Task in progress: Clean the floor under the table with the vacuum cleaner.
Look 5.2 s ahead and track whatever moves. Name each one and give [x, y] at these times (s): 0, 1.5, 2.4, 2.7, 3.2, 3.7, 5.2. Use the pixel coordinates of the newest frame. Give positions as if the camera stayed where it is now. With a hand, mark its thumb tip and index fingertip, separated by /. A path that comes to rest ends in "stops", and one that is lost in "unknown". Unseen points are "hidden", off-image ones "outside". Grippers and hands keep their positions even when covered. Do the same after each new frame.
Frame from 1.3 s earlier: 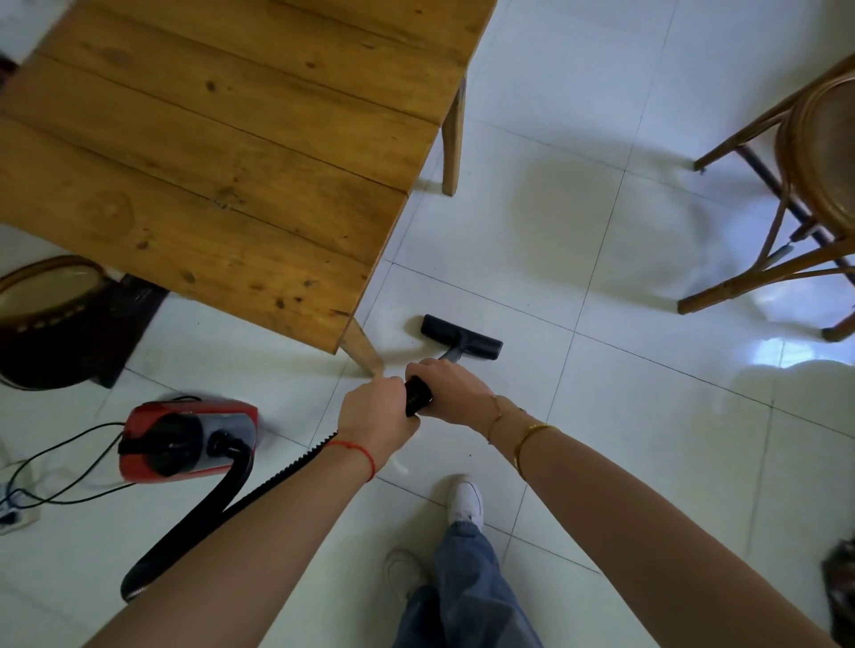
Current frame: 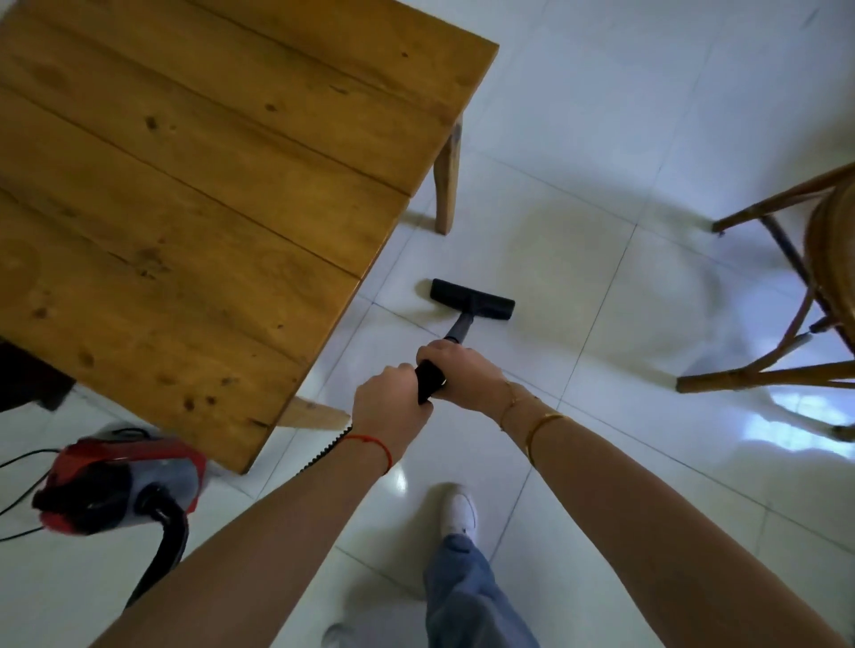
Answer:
black vacuum hose with wand and floor nozzle: [429, 378] [381, 447] [376, 473] [408, 375] [438, 306] [417, 373] [430, 406]
left hand: [418, 391]/[410, 385] [368, 464]/[360, 460] [359, 496]/[352, 486] [397, 387]/[389, 377] [434, 312]/[422, 310] [406, 385]/[399, 378] [411, 417]/[405, 400]
right hand: [427, 385]/[425, 370] [386, 456]/[379, 440] [377, 480]/[370, 460] [402, 382]/[401, 366] [437, 315]/[429, 297] [418, 382]/[412, 366] [426, 421]/[422, 397]

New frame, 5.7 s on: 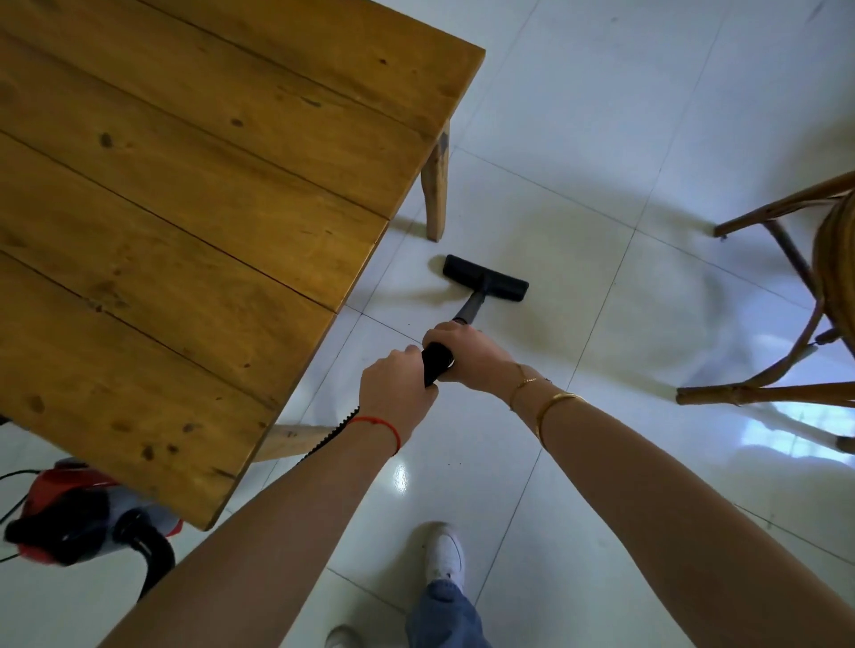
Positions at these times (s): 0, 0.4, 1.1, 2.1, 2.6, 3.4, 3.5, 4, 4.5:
black vacuum hose with wand and floor nozzle: [437, 359] [381, 417] [383, 412] outside outside outside outside outside outside
left hand: [424, 371]/[416, 364] [375, 424]/[362, 425] [377, 423]/[365, 420] outside outside outside outside outside outside
right hand: [437, 371]/[429, 352] [382, 430]/[373, 406] [386, 426]/[373, 402] outside outside outside outside outside outside

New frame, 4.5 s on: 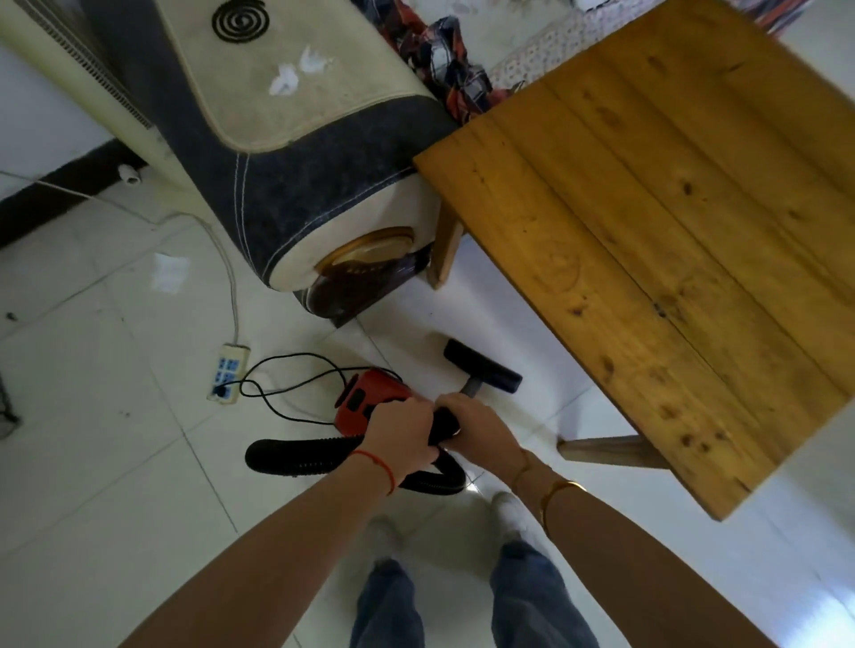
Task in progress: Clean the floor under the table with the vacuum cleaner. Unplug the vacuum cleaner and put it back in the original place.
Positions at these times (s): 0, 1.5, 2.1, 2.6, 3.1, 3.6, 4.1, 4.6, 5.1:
red and black canister vacuum cleaner: [370, 404] [370, 404] [370, 404] [370, 404] [370, 404] [370, 404] [370, 404] [370, 404] [388, 428]
black vacuum hose with wand and floor nozzle: [442, 424] [492, 461] [504, 440] [460, 407] [466, 399] [467, 371] [480, 355] [487, 356] [482, 350]
left hand: [431, 436]/[426, 422] [347, 446]/[330, 395] [377, 481]/[372, 448] [389, 473]/[392, 439] [366, 462]/[373, 433] [352, 425]/[353, 401] [351, 413]/[357, 399] [358, 419]/[358, 403] [389, 433]/[392, 423]
right hand: [435, 436]/[437, 421] [489, 542]/[498, 526] [455, 500]/[495, 476] [391, 483]/[452, 442] [410, 462]/[439, 440] [402, 445]/[428, 425] [403, 441]/[428, 426] [409, 445]/[434, 431] [410, 440]/[432, 431]

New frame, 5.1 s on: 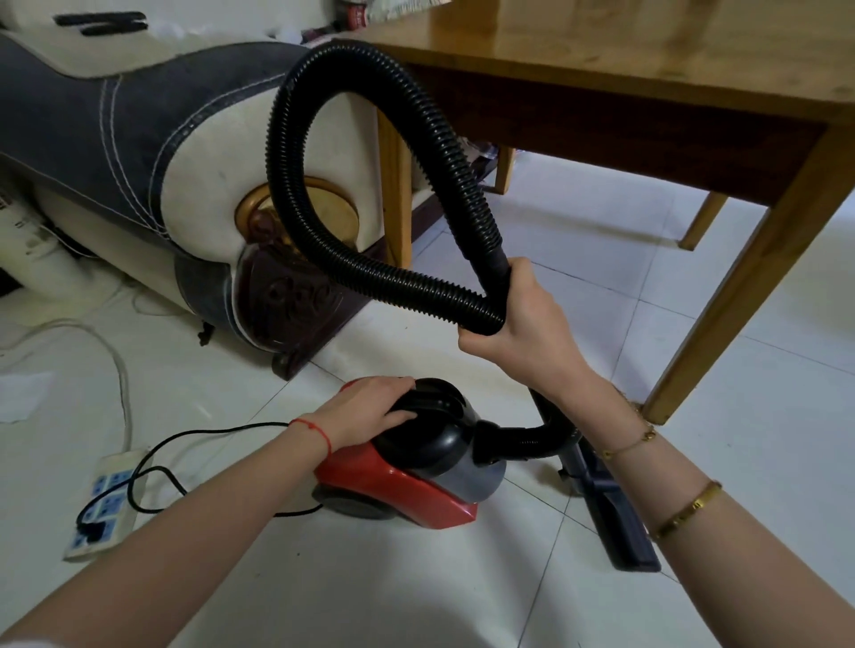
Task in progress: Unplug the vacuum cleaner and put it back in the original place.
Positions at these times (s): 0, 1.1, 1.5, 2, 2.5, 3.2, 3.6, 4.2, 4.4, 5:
red and black canister vacuum cleaner: [407, 453] [309, 387] [313, 384] [316, 384] [313, 374] stops
black vacuum hose with wand and floor nozzle: [492, 267] [344, 140] [332, 143] [349, 137] [366, 147] [347, 174] stops
black power cord with plug: [91, 530] [91, 530] [91, 530] [91, 530] [91, 530] [91, 530] [91, 530] [73, 530] [83, 532] [86, 528]
left hand: [415, 413]/[413, 402] [290, 334]/[283, 309] [297, 330]/[288, 310] [300, 323]/[287, 303] [281, 328]/[266, 298] [85, 448]/[75, 419] [37, 514]/[13, 494] [85, 537]/[42, 543] [92, 531]/[53, 537] [107, 530]/[66, 534]
right hand: [461, 325]/[491, 282] [310, 185]/[341, 151] [303, 187]/[327, 150] [296, 204]/[363, 121] [288, 207]/[337, 133] [134, 391]/[133, 370] [64, 438]/[75, 424] [35, 518]/[61, 501] [71, 523]/[73, 509] [70, 520]/[94, 506]

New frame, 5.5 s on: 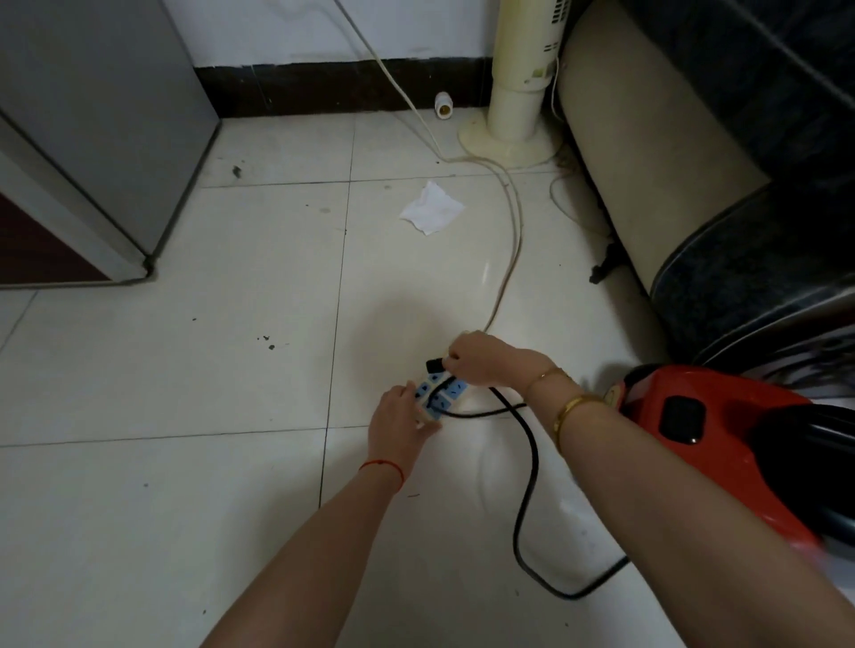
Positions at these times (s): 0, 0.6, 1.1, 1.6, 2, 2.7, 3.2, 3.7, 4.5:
red and black canister vacuum cleaner: [748, 461] [748, 461] [748, 461] [748, 461] [735, 488] [728, 486] [722, 484] [724, 489] hidden
black power cord with plug: [437, 365] [666, 301] [730, 339] outside outside outside outside outside hidden
left hand: [440, 419]/[417, 390] [587, 364]/[577, 378] [573, 373]/[565, 397] [764, 392]/[779, 377] [854, 478]/outside outside outside outside unknown
right hand: [449, 359]/[462, 377] [574, 328]/[583, 342] [646, 353]/[628, 362] outside outside outside outside outside unknown

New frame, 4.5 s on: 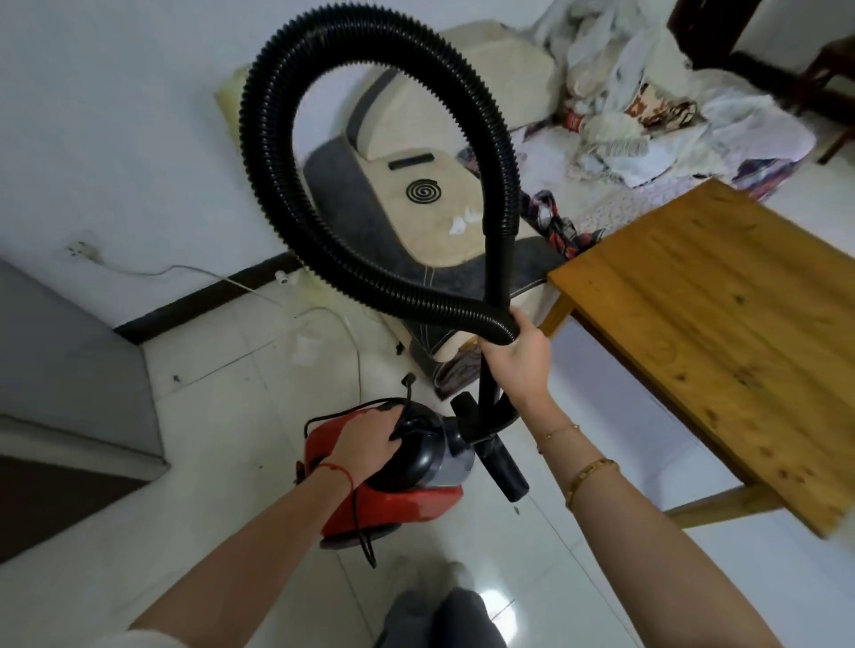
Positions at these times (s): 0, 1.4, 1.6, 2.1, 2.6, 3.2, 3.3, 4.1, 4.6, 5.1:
red and black canister vacuum cleaner: [387, 470] outside outside outside hidden hidden hidden hidden hidden hidden
black vacuum hose with wand and floor nozzle: [498, 274] outside outside hidden hidden hidden hidden hidden hidden hidden
black power cord with plug: [407, 382] [15, 645] outside outside hidden hidden hidden hidden hidden hidden
left hand: [401, 431]/[405, 407] outside outside outside unknown
right hand: [480, 333]/[490, 309] outside outside unknown

